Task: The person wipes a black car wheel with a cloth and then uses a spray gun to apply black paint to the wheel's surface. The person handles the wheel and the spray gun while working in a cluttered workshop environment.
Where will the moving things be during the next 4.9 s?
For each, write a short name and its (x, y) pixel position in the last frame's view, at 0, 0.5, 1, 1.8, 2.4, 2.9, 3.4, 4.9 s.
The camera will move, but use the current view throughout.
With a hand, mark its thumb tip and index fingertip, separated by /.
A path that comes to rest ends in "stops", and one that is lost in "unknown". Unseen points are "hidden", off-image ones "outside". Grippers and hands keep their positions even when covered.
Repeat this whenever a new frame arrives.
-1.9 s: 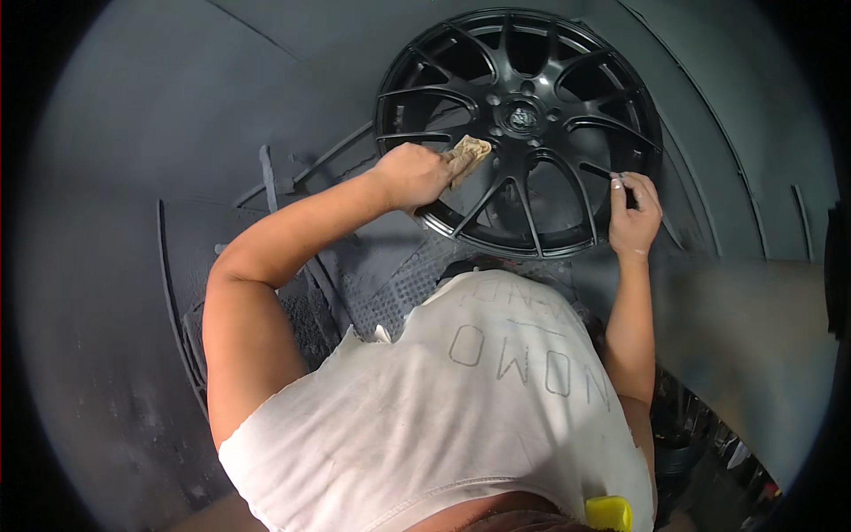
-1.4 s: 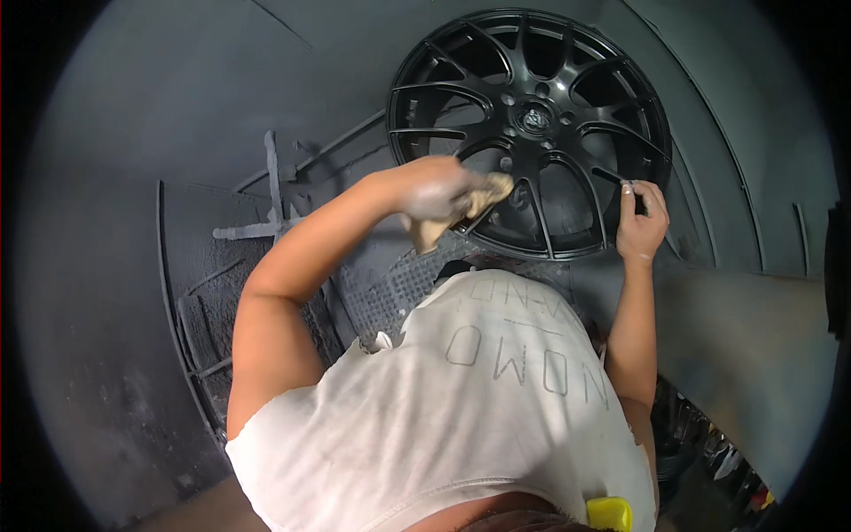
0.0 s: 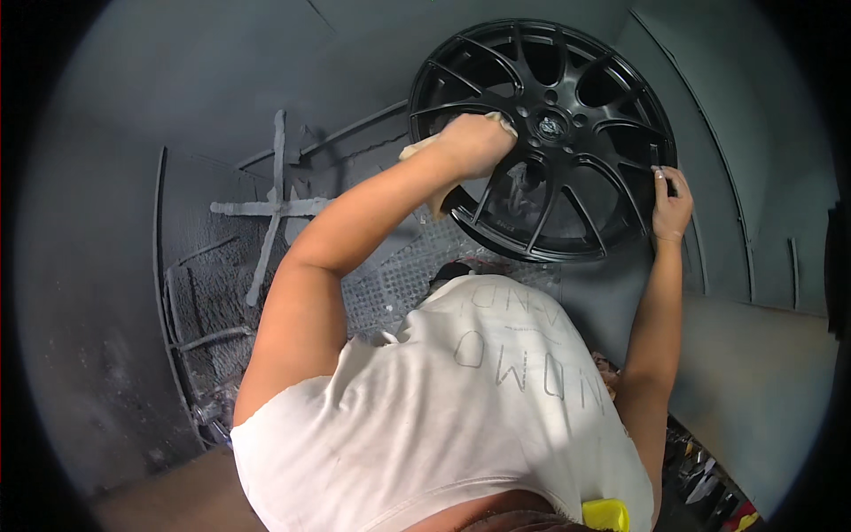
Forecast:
black car wheel: (543, 137) (541, 142) (553, 140) (546, 145) (549, 151) (552, 149) (551, 152) (556, 157)
beige wiping cloth: (459, 149) (406, 164) (458, 130) (438, 124) (432, 134) (442, 148) (466, 167) (458, 215)
left hand: (486, 157)/(492, 148) (411, 165)/(429, 153) (468, 129)/(484, 111) (476, 140)/(471, 130) (413, 161)/(439, 133) (475, 181)/(486, 165) (452, 170)/(480, 163) (461, 213)/(465, 192)
right hand: (658, 170)/(657, 169) (644, 212)/(646, 206) (615, 213)/(617, 212) (644, 208)/(642, 203) (623, 222)/(625, 218) (653, 210)/(654, 206) (628, 212)/(631, 206) (665, 207)/(664, 205)

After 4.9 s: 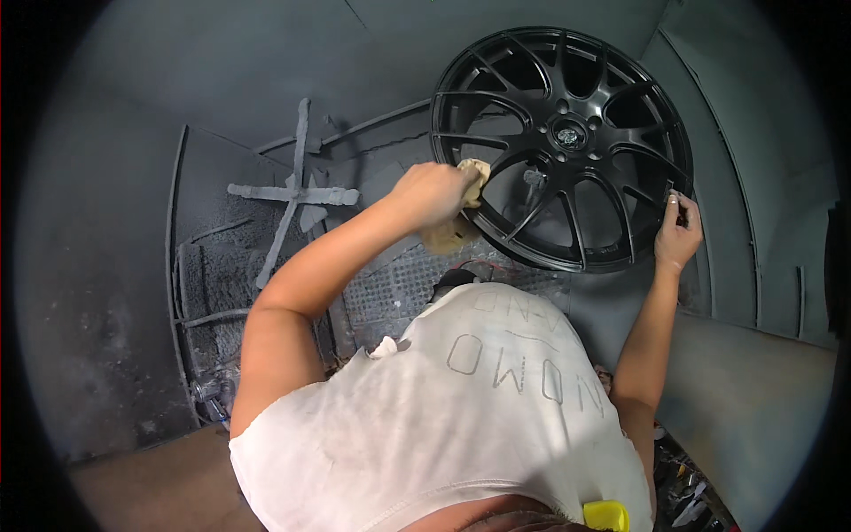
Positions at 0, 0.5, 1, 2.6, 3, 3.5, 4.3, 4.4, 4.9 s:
beige wiping cloth: (463, 199) (440, 163) (459, 192) (473, 231) (429, 156) (530, 28) (580, 368) (569, 388) (638, 428)
left hand: (465, 197)/(471, 177) (454, 158)/(475, 141) (451, 187)/(463, 174) (465, 240)/(477, 214) (428, 148)/(432, 129) (527, 28)/(530, 22) (574, 361)/(596, 376) (556, 392)/(586, 398) (497, 414)/(517, 398)
right hand: (672, 198)/(672, 196) (644, 223)/(644, 219) (665, 216)/(668, 208) (662, 228)/(665, 222) (636, 232)/(639, 227) (647, 230)/(650, 227) (572, 350)/(615, 343) (561, 378)/(576, 355) (653, 429)/(653, 417)

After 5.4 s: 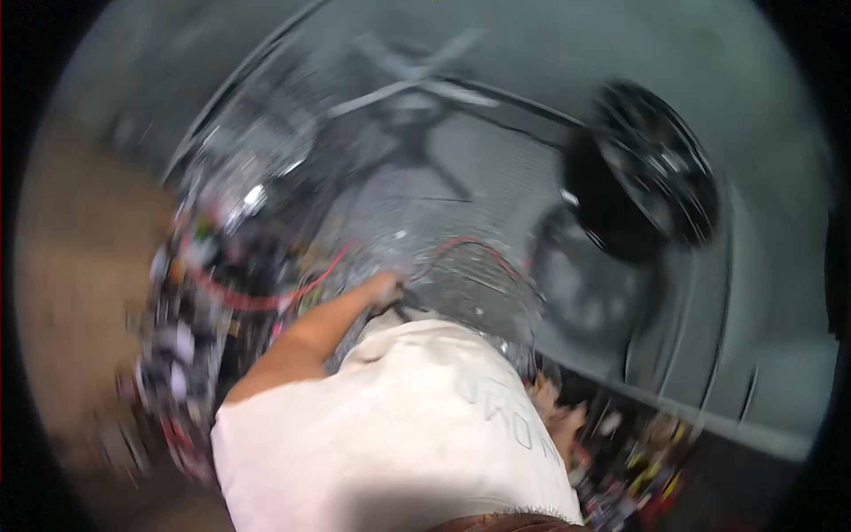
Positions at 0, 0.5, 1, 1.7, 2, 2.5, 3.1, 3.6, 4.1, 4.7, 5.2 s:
black car wheel: (641, 170) (641, 170) (641, 170) (641, 170) (641, 170) (641, 170) (645, 174) (634, 188) (630, 185) (654, 184) (669, 203)
spray gun with lidded silver cup: hidden (205, 153) (222, 146) (522, 252) (628, 290) (666, 286) (684, 183) (706, 172) (728, 250) (721, 254) (722, 248)
red air hose: (465, 242) (424, 263) (393, 246) (458, 238) (477, 258) (564, 225) (629, 200) (635, 158) (646, 305) (663, 255) (671, 219)
left hand: (397, 295)/(400, 287) (189, 200)/(180, 209) (206, 200)/(201, 212) (439, 280)/(438, 271) (522, 342)/(529, 336) (540, 286)/(552, 275) (626, 177)/(637, 158) (632, 120)/(641, 109) (619, 121)/(621, 104) (643, 253)/(656, 246) (637, 249)/(654, 238)
right hand: (584, 402)/(581, 396) (496, 312)/(499, 312) (412, 269)/(422, 259) (493, 233)/(521, 238) (602, 277)/(613, 274) (642, 284)/(647, 273) (660, 199)/(664, 196) (689, 185)/(692, 185) (705, 262)/(710, 262) (694, 286)/(691, 279) (698, 282)/(688, 268)

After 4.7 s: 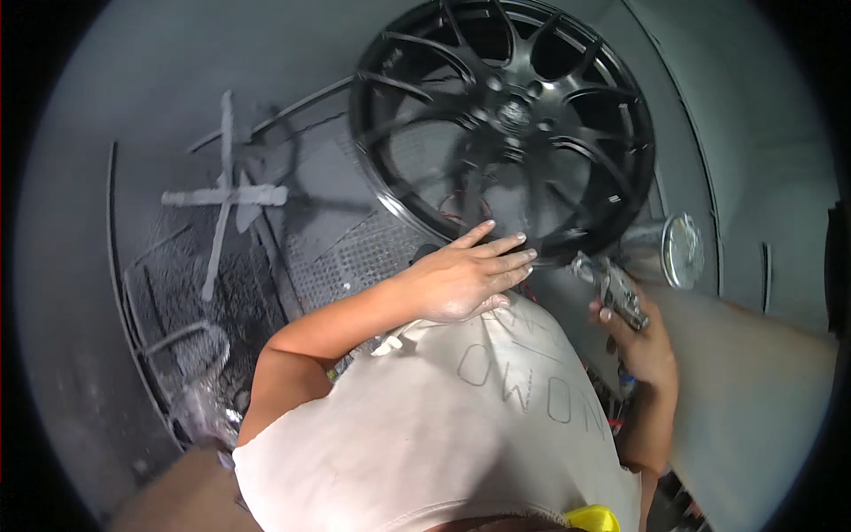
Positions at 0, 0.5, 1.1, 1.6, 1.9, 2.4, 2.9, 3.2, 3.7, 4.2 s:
black car wheel: (503, 130) (542, 135) (594, 180) (573, 191) (564, 182) (560, 167) stops
spray gun with lidded silver cup: (628, 279) (611, 273) (606, 264) (723, 224) (729, 318) (658, 398) (630, 379) (688, 361) (548, 419) (519, 459)
red air hose: (527, 306) (523, 235) (585, 323) (631, 403) (607, 438) (582, 413) (561, 392) (564, 417) (482, 421) (470, 416)
left hand: (502, 307)/(526, 272) (494, 302)/(517, 265) (484, 220)/(464, 164) (565, 59)/(522, 25) (676, 105)/(658, 73) (587, 347)/(613, 336) (544, 350)/(548, 322) (528, 428)/(531, 416) (437, 432)/(446, 419) (438, 454)/(442, 442)
right hand: (602, 313)/(609, 274) (598, 324)/(590, 278) (590, 318)/(574, 261) (686, 237)/(685, 189) (705, 317)/(714, 288) (632, 410)/(648, 379) (594, 404)/(611, 360) (657, 363)/(684, 332) (528, 407)/(547, 400) (501, 447)/(515, 441)

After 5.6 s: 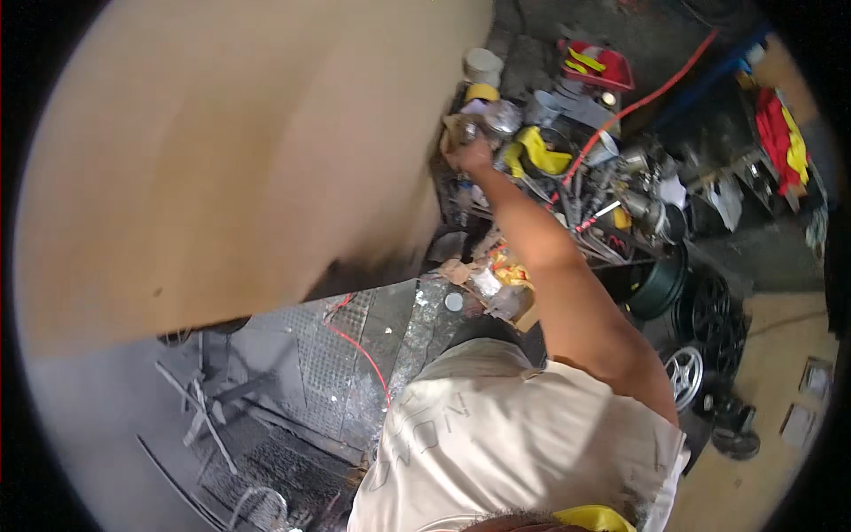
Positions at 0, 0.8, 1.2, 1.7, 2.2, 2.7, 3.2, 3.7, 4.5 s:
spray gun with open dark cup: (652, 170) (652, 170) (669, 172) (677, 174) (681, 168) (350, 367) (205, 471) (223, 501) outside
red air hose: (370, 356) (385, 342) (388, 340) (385, 334) (387, 334) (346, 368) (359, 479) (334, 460) (338, 494)
left hand: (397, 408)/(392, 408) (380, 411)/(377, 412) (375, 409)/(372, 410) (379, 403)/(378, 404) (383, 398)/(382, 393) (362, 429)/(360, 417) (309, 487)/(308, 477) (308, 480)/(310, 469) (335, 530)/(335, 523)
right hand: (456, 143)/(477, 128) (467, 171)/(481, 160) (654, 176)/(665, 187) (657, 184)/(661, 187) (661, 188)/(673, 166) (358, 377)/(349, 351) (203, 465)/(198, 450) (225, 481)/(221, 476) outside

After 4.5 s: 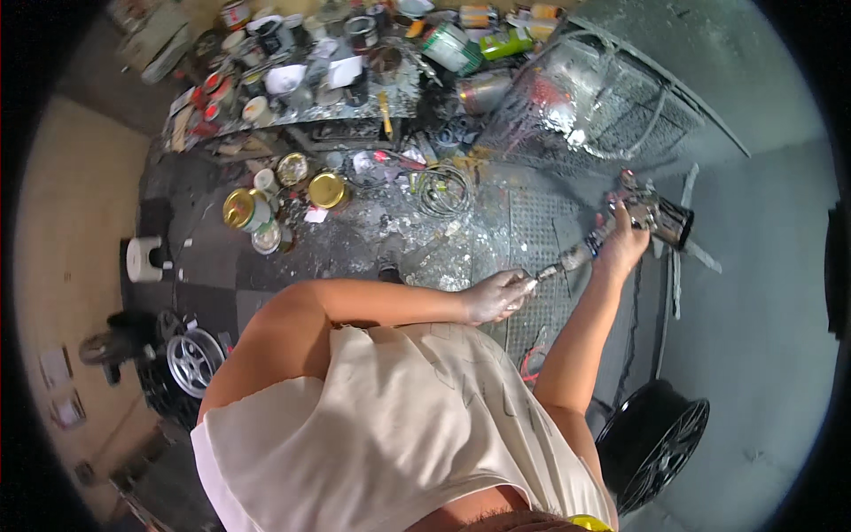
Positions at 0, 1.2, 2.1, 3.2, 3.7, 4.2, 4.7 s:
spray gun with open dark cup: (646, 217) (642, 106) (655, 101) (619, 88) (591, 65) stops
red air hose: (529, 362) (497, 202) (531, 203) (459, 93) (424, 82) stops
white paper paint strainer: (344, 72) (344, 72) (344, 72) (344, 72) (344, 73) (298, 87) (281, 140)
left hand: (531, 281)/(532, 295) (528, 147)/(538, 159) (553, 143)/(546, 160) (410, 170)/(407, 168) (341, 96)/(334, 97) (286, 122)/(284, 122) (280, 178)/(279, 180)
right hand: (620, 205)/(627, 198) (618, 100)/(623, 98) (637, 100)/(642, 100) (608, 56)/(598, 63) (514, 72)/(535, 60) (381, 78)/(394, 81) (381, 72)/(380, 73)

